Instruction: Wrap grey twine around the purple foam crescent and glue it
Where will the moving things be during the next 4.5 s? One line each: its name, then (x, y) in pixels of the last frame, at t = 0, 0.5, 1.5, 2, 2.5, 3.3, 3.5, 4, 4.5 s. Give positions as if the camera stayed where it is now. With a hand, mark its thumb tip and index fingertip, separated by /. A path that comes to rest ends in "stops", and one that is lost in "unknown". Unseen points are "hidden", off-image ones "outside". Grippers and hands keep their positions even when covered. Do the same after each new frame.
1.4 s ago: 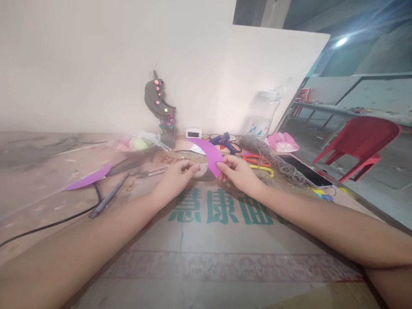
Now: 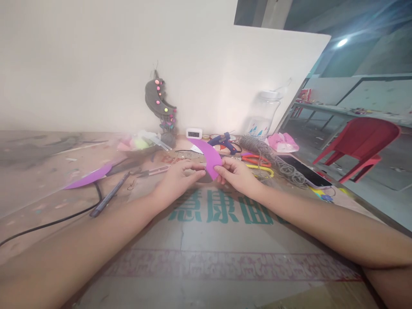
left hand: (206, 171)/(206, 170) (201, 167)/(201, 172) (200, 165)/(196, 169) (202, 168)/(199, 171) (202, 168)/(203, 171) (205, 171)/(204, 171) (205, 172)/(204, 174) stops

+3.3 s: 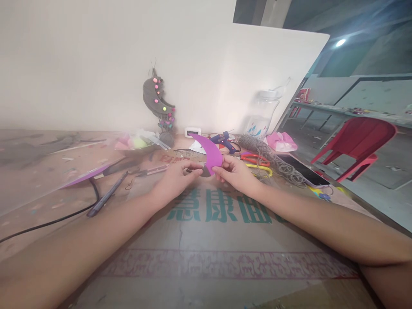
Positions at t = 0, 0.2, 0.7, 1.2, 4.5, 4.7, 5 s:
purple foam crescent partly wrapped in twine: (213, 154) (213, 155) (213, 155) (210, 159) (214, 161) (210, 155) (224, 161)

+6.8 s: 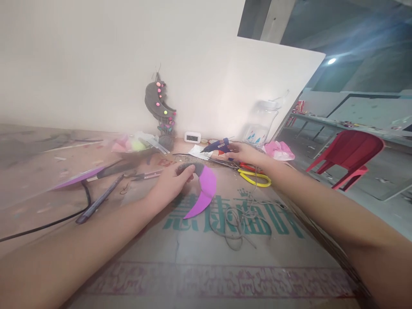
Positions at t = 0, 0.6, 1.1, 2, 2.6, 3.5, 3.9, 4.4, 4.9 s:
blue hot glue gun: (219, 146) (234, 136) (237, 175) (234, 182) (233, 182) (233, 182) (234, 183) (234, 181) (236, 179)
right hand: (226, 155)/(224, 148) (226, 144)/(226, 151) (231, 183)/(233, 186) (227, 188)/(228, 185) (226, 190)/(230, 185) (227, 189)/(228, 184) (227, 189)/(227, 184) (227, 188)/(230, 185) (229, 184)/(234, 182)

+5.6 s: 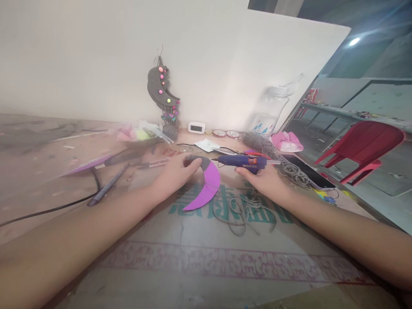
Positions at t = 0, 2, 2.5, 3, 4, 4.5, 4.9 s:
purple foam crescent partly wrapped in twine: (211, 182) (215, 196) (215, 196) (215, 196) (221, 186) (214, 179) (218, 188)
blue hot glue gun: (243, 161) (227, 150) stops
loose strand of grey twine: (241, 212) (241, 212) (241, 212) (241, 212) (240, 212) (240, 207) (243, 202)

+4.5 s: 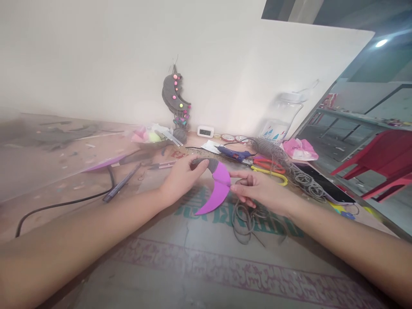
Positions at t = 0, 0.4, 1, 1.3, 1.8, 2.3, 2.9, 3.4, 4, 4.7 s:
purple foam crescent partly wrapped in twine: (221, 184) (224, 193) (226, 199) (226, 202) (229, 207) (227, 192) (224, 192) (223, 194) stops
loose strand of grey twine: (246, 215) (250, 210) (251, 208) (252, 209) (253, 211) (251, 205) stops
left hand: (208, 161)/(208, 168) (213, 170)/(205, 180) (216, 173)/(209, 183) (219, 176)/(213, 186) (222, 179)/(215, 191) (215, 167)/(207, 178) (216, 168)/(215, 174) (219, 173)/(215, 176) (218, 171)/(213, 179) (219, 173)/(214, 182)
right hand: (230, 188)/(221, 178) (235, 175)/(235, 179) (236, 174)/(236, 177) (235, 174)/(235, 176) (234, 176)/(233, 177) (238, 174)/(239, 181) (230, 183)/(233, 192) (230, 184)/(234, 194) (235, 179)/(234, 164) (235, 178)/(230, 180)

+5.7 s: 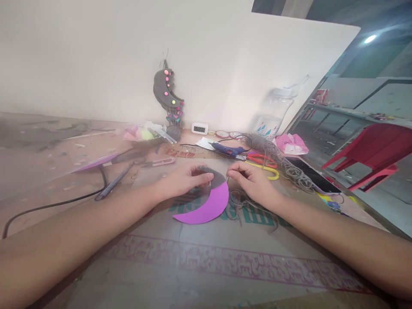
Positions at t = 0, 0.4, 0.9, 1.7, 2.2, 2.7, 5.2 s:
purple foam crescent partly wrapped in twine: (218, 197) (219, 197) (216, 185) (210, 179) (211, 182) (212, 184) (211, 186)
loose strand of grey twine: (243, 202) (243, 203) (244, 202) (246, 194) (244, 201) stops
left hand: (216, 175)/(210, 183) (215, 175)/(211, 183) (208, 164)/(203, 173) (202, 157)/(198, 166) (204, 160)/(199, 169) (208, 162)/(199, 173) (209, 164)/(201, 174)
right hand: (229, 171)/(229, 178) (226, 175)/(229, 184) (236, 164)/(235, 162) (261, 191)/(254, 192) (296, 146)/(290, 148) (302, 174)/(308, 163) (307, 175)/(318, 171)

